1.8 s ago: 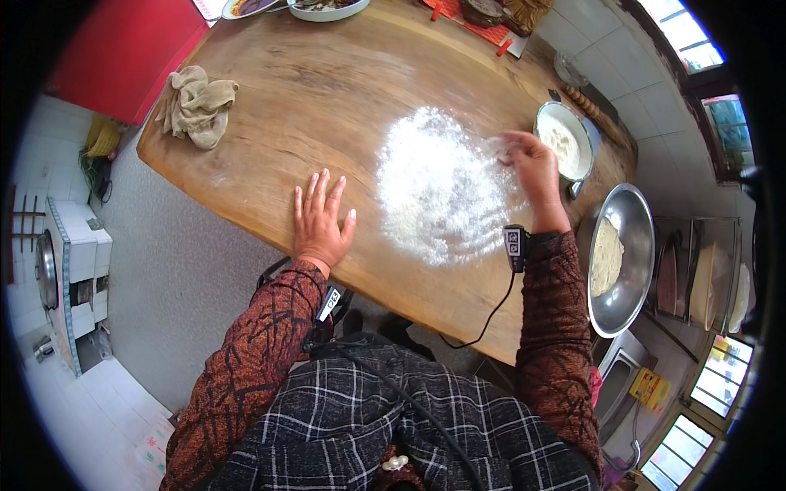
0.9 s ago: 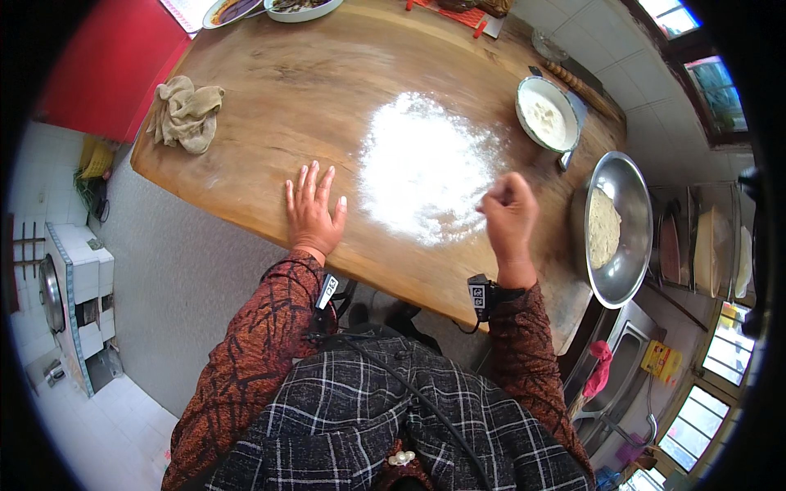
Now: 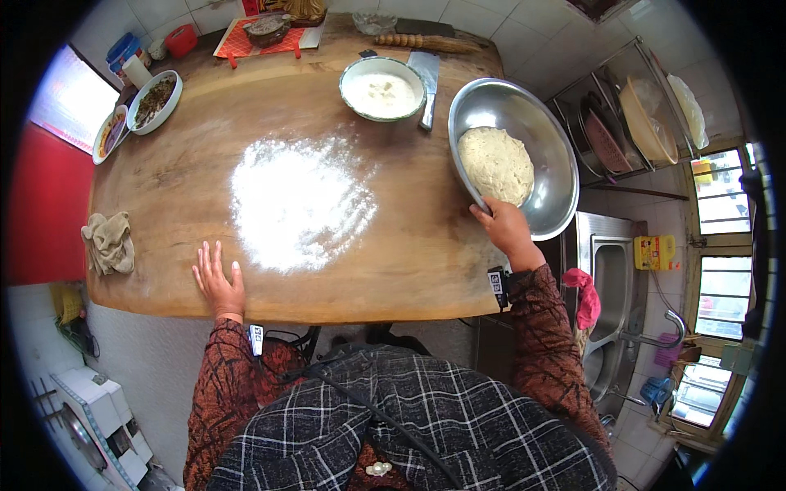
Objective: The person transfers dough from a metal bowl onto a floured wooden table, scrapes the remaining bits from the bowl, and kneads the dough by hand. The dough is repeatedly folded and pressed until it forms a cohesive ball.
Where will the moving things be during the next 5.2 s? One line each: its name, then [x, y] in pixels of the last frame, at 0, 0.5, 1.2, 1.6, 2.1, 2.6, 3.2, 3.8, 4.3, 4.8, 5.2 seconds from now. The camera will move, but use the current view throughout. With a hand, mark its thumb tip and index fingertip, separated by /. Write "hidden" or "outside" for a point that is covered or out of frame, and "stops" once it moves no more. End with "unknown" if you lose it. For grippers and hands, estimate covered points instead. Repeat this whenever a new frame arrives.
large stainless steel bowl: [512, 160] [456, 224] [442, 237] [443, 238] [443, 237] [443, 238] [445, 237] [446, 237] [448, 237] [449, 239] [456, 241]
large lump of dough: [496, 166] [443, 228] [427, 233] [415, 233] [412, 236] [407, 240] [435, 246] [430, 236] [433, 236] [429, 232] [467, 235]
left hand: [232, 265]/[216, 242] [233, 261]/[216, 240] [361, 230]/[353, 213] [357, 235]/[349, 216] [354, 237]/[347, 218] [356, 237]/[347, 218] [361, 238]/[353, 220] [360, 241]/[350, 220] [362, 239]/[352, 218] [364, 240]/[358, 215] [370, 237]/[365, 210]
right hand: [469, 210]/[477, 208] [395, 311]/[404, 285] [475, 222]/[471, 221] [427, 245]/[445, 220] [469, 214]/[464, 216] [401, 195]/[399, 202] [475, 232]/[477, 216] [451, 240]/[427, 250] [454, 259]/[465, 213] [450, 253]/[434, 231] [495, 242]/[491, 219]

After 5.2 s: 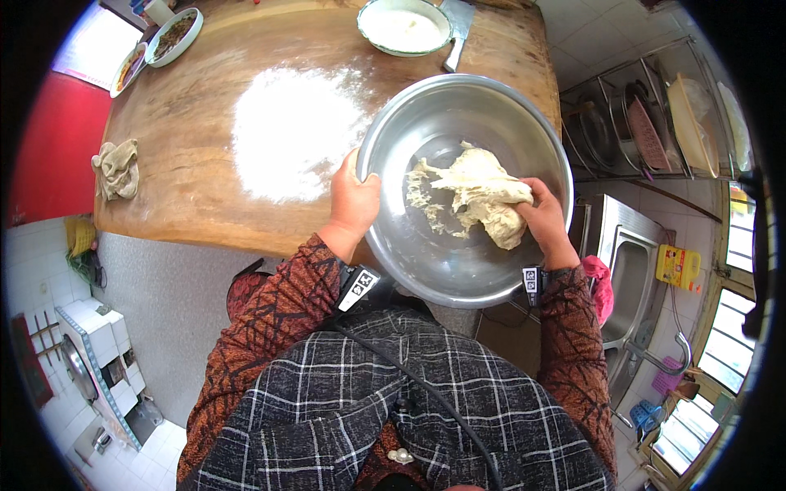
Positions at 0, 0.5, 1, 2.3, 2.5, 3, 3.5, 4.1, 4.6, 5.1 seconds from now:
large lump of dough: [484, 194] [467, 195] [492, 192] [299, 114] stops
left hand: [373, 174]/[371, 145] [373, 173]/[371, 146] [386, 173]/[379, 146] [351, 222]/[357, 213] [360, 231]/[370, 216] [362, 234]/[374, 214] [363, 238]/[373, 215] [361, 235]/[371, 214] [355, 231]/[368, 210] [355, 231]/[366, 209]
right hand: [512, 205]/[512, 180] [483, 198]/[484, 177] [516, 194]/[516, 155] [487, 234]/[499, 212] [486, 211]/[492, 195] [420, 50]/[418, 44] [399, 43]/[394, 38] [471, 82]/[468, 81] [507, 210]/[494, 194] [482, 216]/[495, 198]

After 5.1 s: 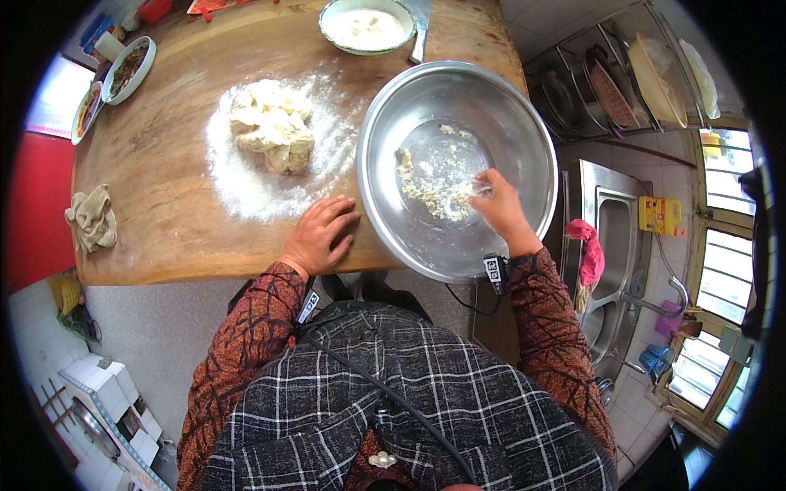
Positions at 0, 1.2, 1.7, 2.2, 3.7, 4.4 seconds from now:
large stainless steel bowl: [456, 171] [443, 186] [440, 186] [439, 188] stops
small wad of dough scraps: hidden hidden hidden hidden [397, 134] [431, 207]
left hand: [347, 236]/[355, 213] [352, 200]/[350, 172] [349, 204]/[345, 177] [349, 203]/[343, 177] [347, 202]/[342, 176] [351, 198]/[346, 171]
right hand: [468, 200]/[477, 180] [437, 209]/[441, 197] [410, 190]/[411, 178] [439, 164]/[437, 157] [408, 157]/[391, 141] [441, 217]/[432, 215]

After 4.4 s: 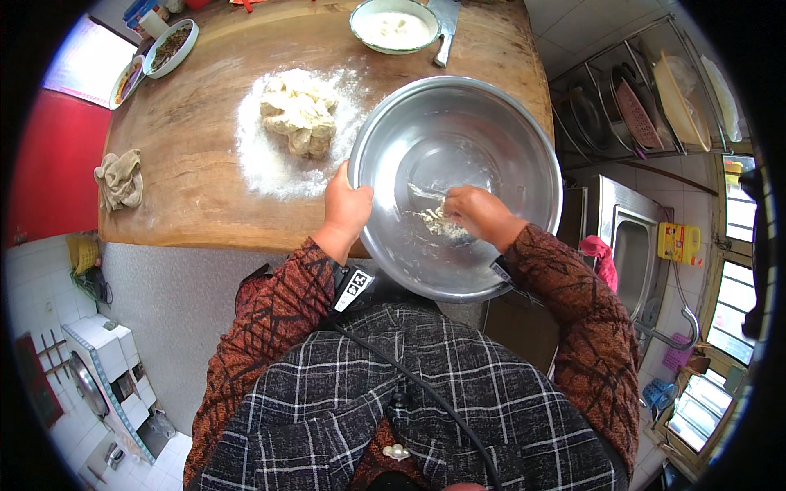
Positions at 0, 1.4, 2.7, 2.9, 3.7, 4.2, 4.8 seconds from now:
large stainless steel bowl: [454, 189] [454, 185] [450, 185] [451, 186] [453, 185] [445, 186] [440, 175]
small wad of dough scraps: [445, 206] [444, 205] [459, 138] [413, 147] [430, 200] [392, 205] [409, 184]
left hand: [366, 187]/[364, 161] [382, 226]/[387, 216] [362, 191]/[363, 165] [362, 190]/[362, 162] [380, 198]/[372, 174] [356, 202]/[360, 183] [355, 195]/[342, 167]
right hand: [453, 217]/[445, 214] [454, 214]/[447, 205] [456, 174]/[455, 140] [433, 185]/[412, 154] [453, 228]/[429, 205] [423, 228]/[397, 214] [428, 222]/[410, 192]

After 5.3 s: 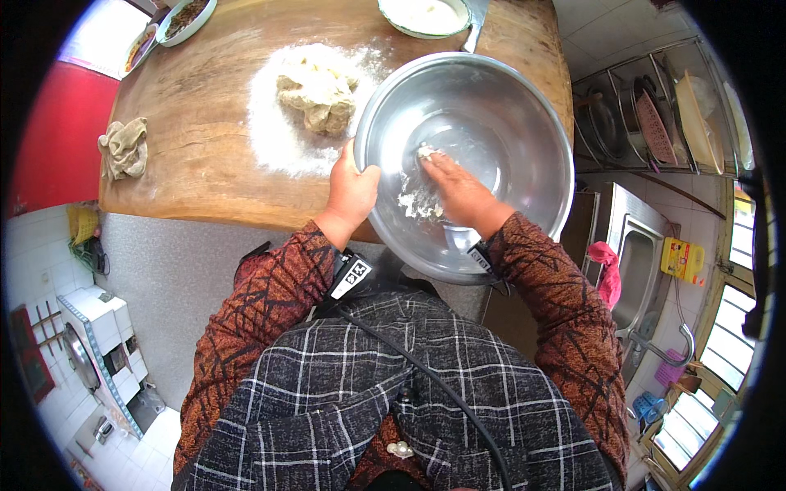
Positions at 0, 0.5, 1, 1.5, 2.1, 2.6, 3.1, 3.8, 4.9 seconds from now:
small wad of dough scraps: [426, 152] [407, 147] [464, 144] [472, 128] [457, 116] [465, 204] [485, 224] hidden [459, 121]
right hand: [448, 193]/[424, 161] [435, 179]/[407, 159] [480, 181]/[458, 158] [479, 169]/[463, 140] [481, 153]/[458, 127] [475, 237]/[466, 212] [485, 217]/[483, 215] [460, 190]/[457, 183] [457, 154]/[453, 137]

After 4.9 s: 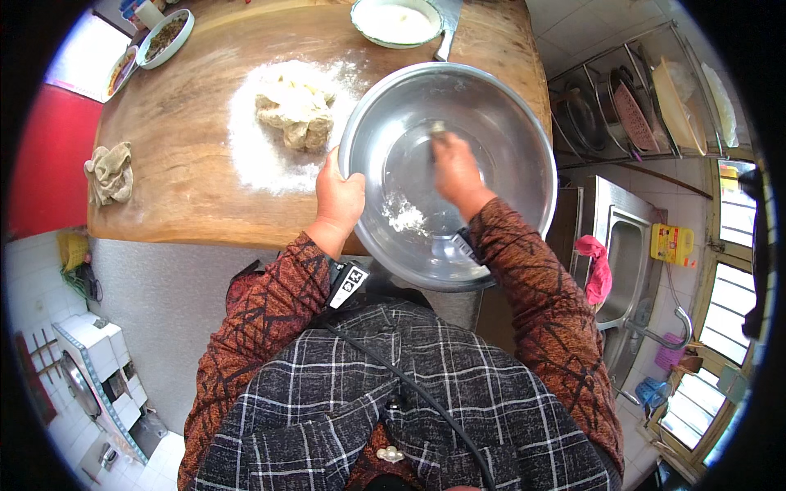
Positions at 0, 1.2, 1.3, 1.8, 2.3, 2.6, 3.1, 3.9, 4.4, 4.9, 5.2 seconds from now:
large stainless steel bowl: [447, 176] [446, 175] [446, 177] [390, 106] [337, 88] [301, 70] [276, 64] [280, 58] [262, 27] [225, 53] [164, 86]
small wad of dough scraps: [437, 128] [417, 167] [404, 184] [390, 145] [297, 130] [337, 105] [225, 157] [203, 150] [188, 146] hidden hidden
left hand: [355, 175]/[351, 145] [366, 197]/[373, 194] [366, 205]/[375, 205] [316, 211]/[325, 209] [267, 216]/[273, 206] [247, 208]/[253, 198] [219, 203]/[224, 192] [197, 178]/[123, 159] [194, 194]/[166, 168] [175, 209]/[144, 193] [160, 214]/[152, 201]
right hand: [437, 161]/[432, 144] [435, 196]/[419, 181] [427, 206]/[410, 194] [394, 165]/[391, 157] [312, 151]/[303, 144] [340, 114]/[336, 95] [243, 166]/[227, 159] [303, 152]/[301, 126] [192, 150]/[184, 129] [289, 112]/[286, 104] [317, 130]/[313, 115]

